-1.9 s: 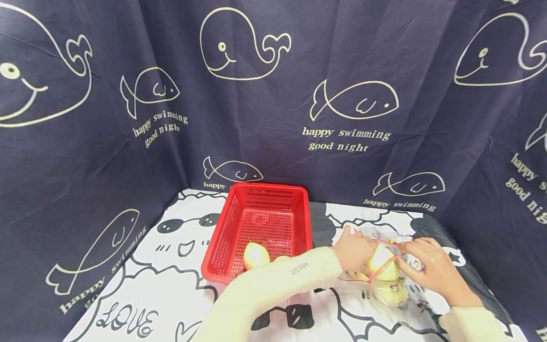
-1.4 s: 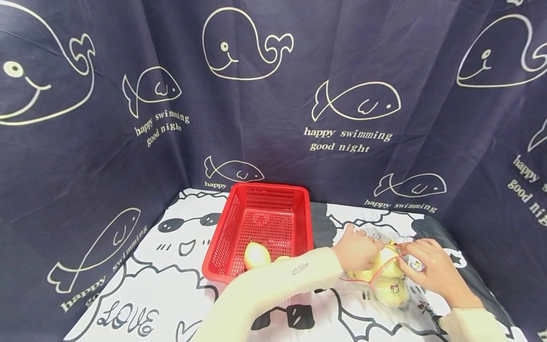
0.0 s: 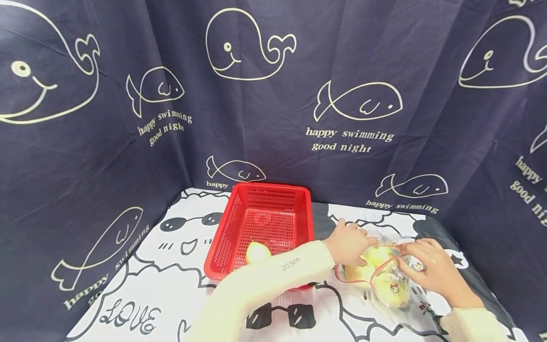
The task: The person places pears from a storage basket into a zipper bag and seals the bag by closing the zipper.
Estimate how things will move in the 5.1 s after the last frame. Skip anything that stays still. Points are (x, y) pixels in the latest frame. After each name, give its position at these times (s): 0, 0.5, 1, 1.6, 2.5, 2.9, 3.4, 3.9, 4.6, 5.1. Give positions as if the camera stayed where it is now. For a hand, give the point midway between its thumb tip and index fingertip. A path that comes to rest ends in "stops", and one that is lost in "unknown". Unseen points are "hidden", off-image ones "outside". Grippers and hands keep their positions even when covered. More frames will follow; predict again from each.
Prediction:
yellow pear: (258, 255) (258, 255) (258, 255) (258, 255) (258, 255) (258, 255) (258, 255) (256, 260) (247, 258) (254, 254)
left hand: (376, 258) (370, 251) (357, 240) (337, 227) (311, 226) (300, 230) (284, 243) (274, 250) (247, 261) (256, 257)

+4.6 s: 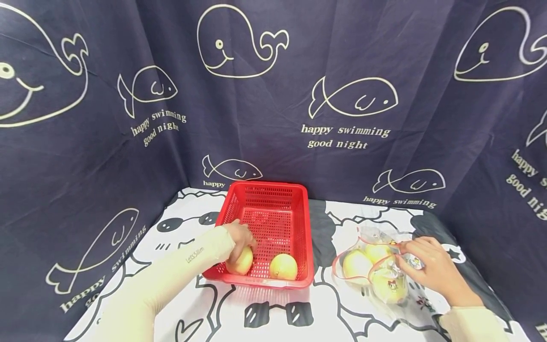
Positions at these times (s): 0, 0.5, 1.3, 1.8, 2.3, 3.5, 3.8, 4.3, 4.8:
yellow pear: (240, 259) (247, 255) (256, 241) (268, 225) (288, 223) (327, 238) (335, 242) (347, 251) (365, 258)
left hand: (244, 260) (253, 257) (264, 242) (275, 227) (295, 223) (333, 236) (341, 241) (354, 249) (367, 256)

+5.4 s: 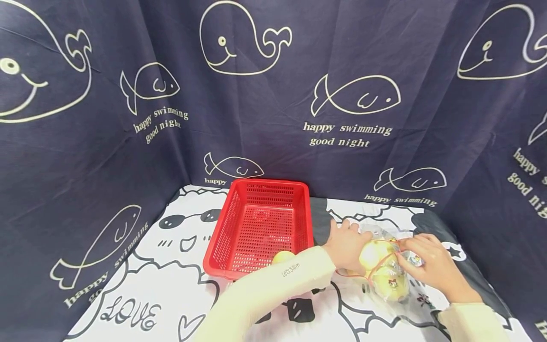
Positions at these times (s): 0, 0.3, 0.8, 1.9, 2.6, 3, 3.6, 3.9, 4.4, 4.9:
left hand: (373, 257) (376, 257) (381, 255) (376, 250) (376, 252) (372, 254) (349, 238) (327, 227) (306, 226) (341, 247)

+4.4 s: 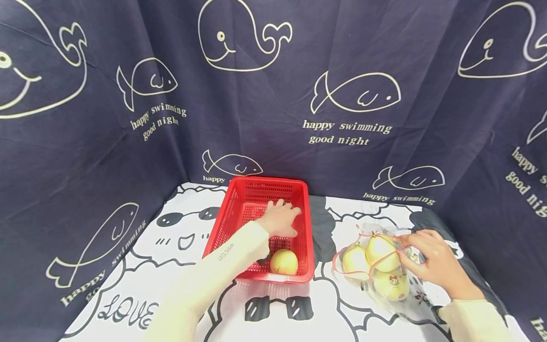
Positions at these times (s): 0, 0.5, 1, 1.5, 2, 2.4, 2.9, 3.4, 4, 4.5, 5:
yellow pear: (381, 253) (381, 253) (381, 253) (381, 253) (381, 253) (390, 257) (398, 258) (400, 260) (397, 262) stops
left hand: (305, 225) (340, 246) (359, 270) (362, 276) (359, 270) (360, 265) (363, 258) (366, 252) (363, 251) (359, 259) (356, 254)
right hand: (406, 250) (407, 250) (406, 250) (406, 250) (410, 250) (413, 244) (420, 241) (425, 240) (426, 245) (424, 248) (423, 249)

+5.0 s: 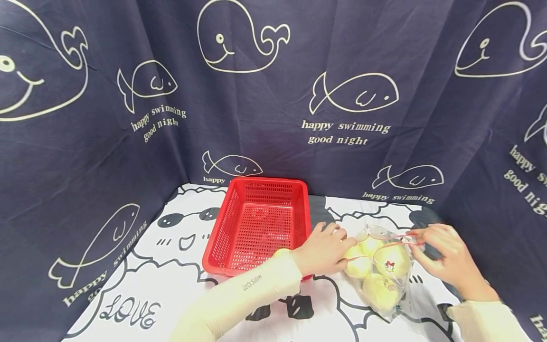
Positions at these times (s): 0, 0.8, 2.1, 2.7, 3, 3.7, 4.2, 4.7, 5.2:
yellow pear: (282, 254) (282, 254) (279, 263) (272, 257) (273, 255) (277, 250) (281, 234) (298, 221) (320, 225)
left hand: (355, 252) (333, 229) (294, 255) (272, 258) (272, 259) (280, 253) (285, 236) (302, 223) (323, 225)

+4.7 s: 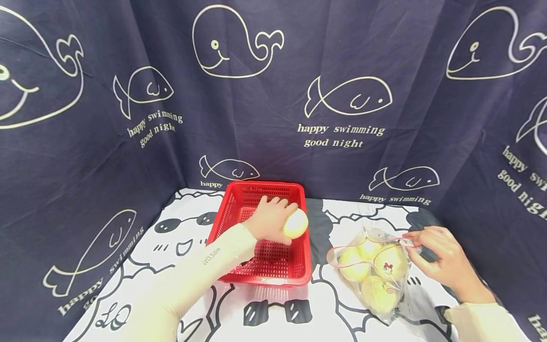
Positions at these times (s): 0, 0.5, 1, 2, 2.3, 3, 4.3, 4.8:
yellow pear: (294, 224) (316, 227) (338, 238) (360, 253) (364, 258) (365, 256) (368, 250) (369, 251)
left hand: (298, 225) (319, 228) (344, 240) (366, 255) (374, 261) (372, 259) (373, 252) (373, 252)

